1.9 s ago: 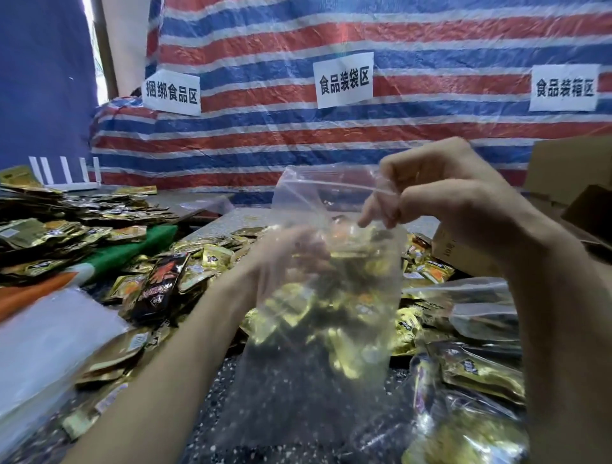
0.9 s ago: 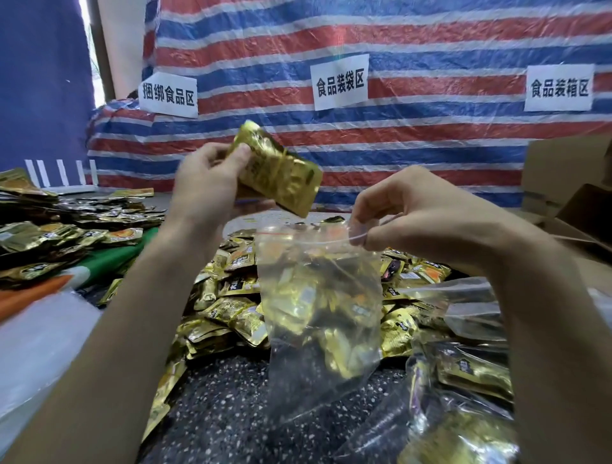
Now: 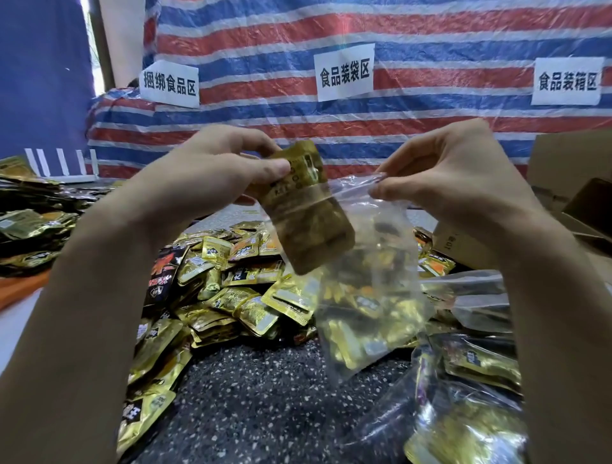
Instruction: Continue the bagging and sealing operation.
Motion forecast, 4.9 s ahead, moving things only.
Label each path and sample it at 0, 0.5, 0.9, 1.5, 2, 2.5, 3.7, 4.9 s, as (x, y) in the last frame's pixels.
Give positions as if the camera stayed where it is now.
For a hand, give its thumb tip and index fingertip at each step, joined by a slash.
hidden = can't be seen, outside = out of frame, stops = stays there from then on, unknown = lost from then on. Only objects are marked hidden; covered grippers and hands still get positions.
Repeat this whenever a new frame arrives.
transparent zip bag: (359, 273) (333, 297) (375, 286) (332, 319) (333, 319) (336, 298) (347, 297) (324, 294)
gold snack packet bundle: (306, 208) (319, 335) (378, 315) (329, 367) (333, 371) (334, 343) (376, 358) (280, 341)
gold snack packet bundle with barcode: (295, 294) (295, 294) (295, 294) (272, 238) (257, 201) (275, 167) (349, 340) (315, 342)
left hand: (291, 168)/(297, 179) (330, 194)/(308, 248) (291, 257)/(287, 256) (304, 292)/(293, 268) (243, 181)/(229, 162) (274, 133)/(249, 104) (292, 246)/(290, 245) (256, 222)/(259, 220)
right hand: (364, 193)/(371, 181) (365, 204)/(369, 200) (379, 195)/(374, 194) (349, 207)/(347, 220) (344, 209)/(341, 221) (333, 204)/(339, 211) (358, 209)/(366, 210) (398, 234)/(403, 245)

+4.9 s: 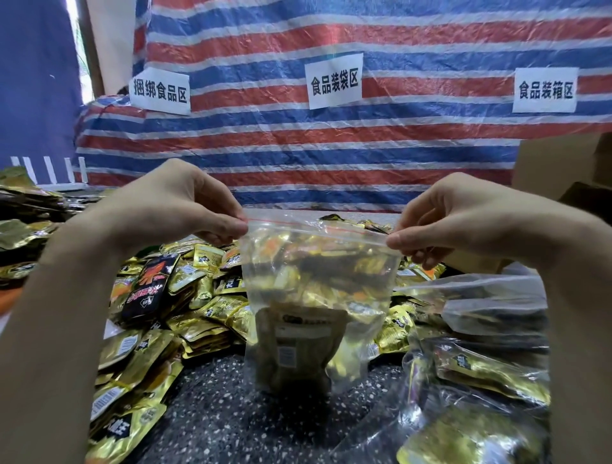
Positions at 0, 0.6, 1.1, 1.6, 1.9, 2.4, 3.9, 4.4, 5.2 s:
transparent zip bag: (316, 301) (319, 300) (338, 308) (340, 313) (341, 313) (327, 308) (304, 297) (301, 298) (321, 301)
gold snack packet bundle: (273, 349) (274, 345) (287, 351) (285, 352) (287, 353) (278, 351) (266, 347) (254, 346) (280, 354)
gold snack packet bundle with barcode: (306, 349) (312, 338) (328, 350) (329, 349) (331, 349) (321, 348) (300, 343) (290, 341) (322, 348)
left hand: (248, 232)/(251, 230) (247, 227)/(247, 231) (280, 233)/(283, 235) (289, 234)/(289, 231) (287, 234)/(285, 228) (290, 234)/(289, 237) (254, 234)/(253, 237) (254, 232)/(255, 236) (288, 230)/(287, 235)
right hand: (385, 243)/(391, 252) (389, 224)/(384, 224) (269, 237)/(280, 206) (281, 227)/(288, 236) (287, 228)/(289, 235) (298, 233)/(290, 236) (374, 233)/(380, 236) (362, 242)/(366, 243) (346, 237)/(348, 228)

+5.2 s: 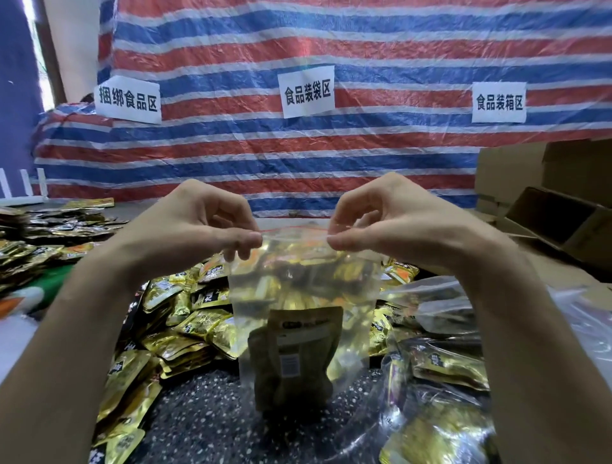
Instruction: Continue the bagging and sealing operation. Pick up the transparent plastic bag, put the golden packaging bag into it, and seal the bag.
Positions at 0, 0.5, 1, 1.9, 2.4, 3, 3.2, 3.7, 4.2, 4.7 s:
transparent zip bag: (301, 311) (343, 308) (462, 183) (464, 284) (448, 281) stops
gold snack packet bundle: (263, 365) (310, 353) (434, 223) hidden hidden hidden hidden hidden hidden hidden
gold snack packet bundle with barcode: (304, 356) (348, 333) (467, 207) hidden hidden hidden hidden hidden hidden hidden
left hand: (267, 243)/(266, 247) (314, 231)/(312, 232) (318, 258)/(317, 267) (309, 283)/(300, 293) (272, 271)/(263, 280) (257, 242)/(264, 249) (258, 219)/(262, 220) (150, 298)/(146, 297) (10, 399)/outside outside
right hand: (323, 248)/(324, 239) (366, 250)/(349, 258) (512, 155)/(490, 137) (463, 243)/(463, 244) (469, 287)/(487, 279) (229, 220)/(240, 231) (235, 197)/(238, 202) (261, 218)/(247, 226) (250, 221)/(255, 229) (249, 226)/(256, 242)

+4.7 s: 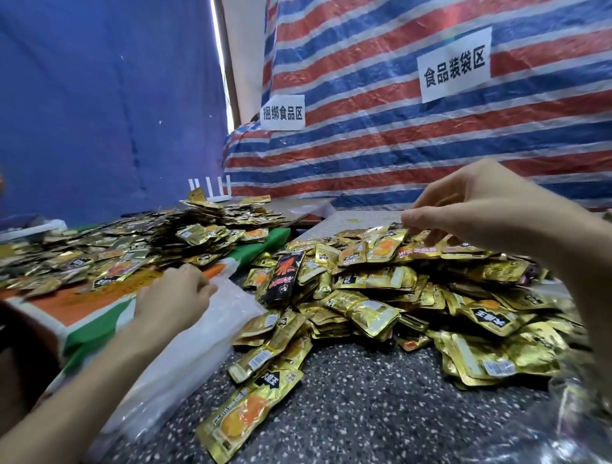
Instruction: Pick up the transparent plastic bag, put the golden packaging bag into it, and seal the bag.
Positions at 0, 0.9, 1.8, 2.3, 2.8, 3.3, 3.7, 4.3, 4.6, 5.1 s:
gold snack packet bundle with black logo: (361, 310) (361, 310) (361, 310) (361, 310) (373, 313) (376, 228) (395, 156) (405, 183) (406, 217) (423, 326)
transparent zip bag: (206, 306) (419, 256) (425, 227) (444, 296) (484, 308) (481, 301) (467, 300) (441, 268) (424, 272) (420, 288)
left hand: (215, 277)/(201, 298) (437, 173)/(437, 246) (392, 183)/(388, 186) (388, 193)/(387, 235) (369, 335)/(400, 300) (378, 225)/(368, 189) (382, 147)/(362, 122) (387, 170)/(388, 158) (403, 203)/(406, 183) (377, 233)/(409, 193)
right hand: (396, 213)/(401, 228) (446, 223)/(444, 240) (487, 198)/(453, 192) (477, 274)/(478, 253) (468, 255)/(472, 257) (471, 256)/(468, 252) (448, 262)/(449, 255) (453, 246)/(458, 237) (445, 231)/(449, 221) (455, 230)/(460, 224)

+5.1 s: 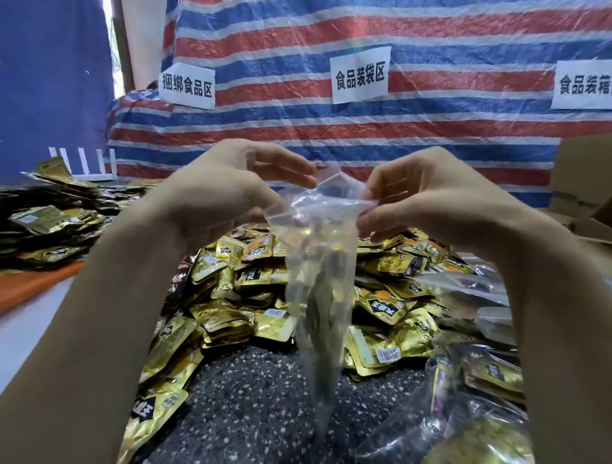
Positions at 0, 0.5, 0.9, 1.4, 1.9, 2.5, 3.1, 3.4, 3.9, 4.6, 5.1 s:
gold snack packet bundle with black logo: (323, 330) (338, 362) (336, 360) (335, 361) (330, 360) (334, 352) (330, 337) (300, 339) (305, 330) (305, 306) (306, 316)
gold snack packet bundle: (223, 323) (223, 323) (221, 326) (207, 241) (238, 130) (320, 222) (362, 335) (328, 353) (334, 345) (332, 330) (332, 342)
transparent zip bag: (322, 287) (335, 316) (334, 316) (331, 315) (328, 312) (332, 311) (349, 303) (328, 311) (321, 292) (328, 274) (330, 288)
left hand: (280, 224)/(315, 182) (252, 290)/(256, 276) (226, 346)/(228, 321) (203, 229)/(217, 228) (216, 96)/(229, 114) (322, 185)/(311, 210) (326, 217)/(322, 234) (307, 218)/(305, 230) (279, 209)/(296, 183) (250, 196)/(252, 197) (266, 214)/(264, 215)
right hand: (359, 225)/(363, 218) (356, 251)/(358, 245) (363, 250)/(365, 241) (360, 249)/(361, 239) (354, 249)/(355, 240) (355, 237)/(359, 227) (359, 220)/(374, 219) (341, 245)/(365, 256) (362, 246)/(371, 237) (408, 206)/(391, 190) (409, 226)/(408, 201)

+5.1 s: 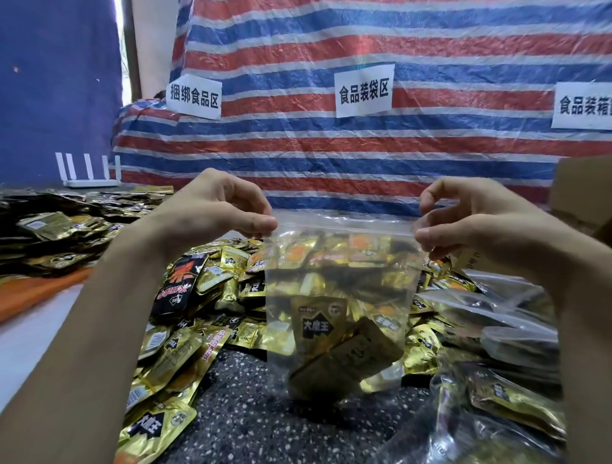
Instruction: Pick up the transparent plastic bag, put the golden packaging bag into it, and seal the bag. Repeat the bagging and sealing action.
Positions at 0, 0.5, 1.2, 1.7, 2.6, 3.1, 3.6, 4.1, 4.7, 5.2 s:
gold snack packet bundle with black logo: (318, 333) (330, 343) (328, 340) (321, 335) (309, 327) (334, 320) (456, 209) hidden hidden hidden
gold snack packet bundle: (347, 362) (358, 383) (354, 381) (348, 380) (336, 383) (338, 372) (451, 263) hidden hidden hidden
transparent zip bag: (339, 304) (367, 317) (361, 315) (352, 313) (343, 308) (348, 292) (485, 185) (547, 288) (530, 288) (530, 288)
left hand: (278, 229)/(275, 229) (325, 234)/(322, 228) (323, 223)/(317, 222) (309, 221)/(302, 220) (283, 215)/(279, 218) (346, 192)/(343, 197) (438, 227)/(414, 236) (441, 252)/(412, 264) (394, 221)/(387, 235) (316, 198)/(307, 223)
right hand: (418, 244)/(417, 219) (323, 230)/(317, 223) (326, 225)/(335, 238) (355, 240)/(359, 247) (416, 251)/(425, 262) (392, 256)/(383, 251) (553, 143)/(548, 135) (544, 254)/(547, 259) (454, 259)/(496, 240) (327, 203)/(340, 226)

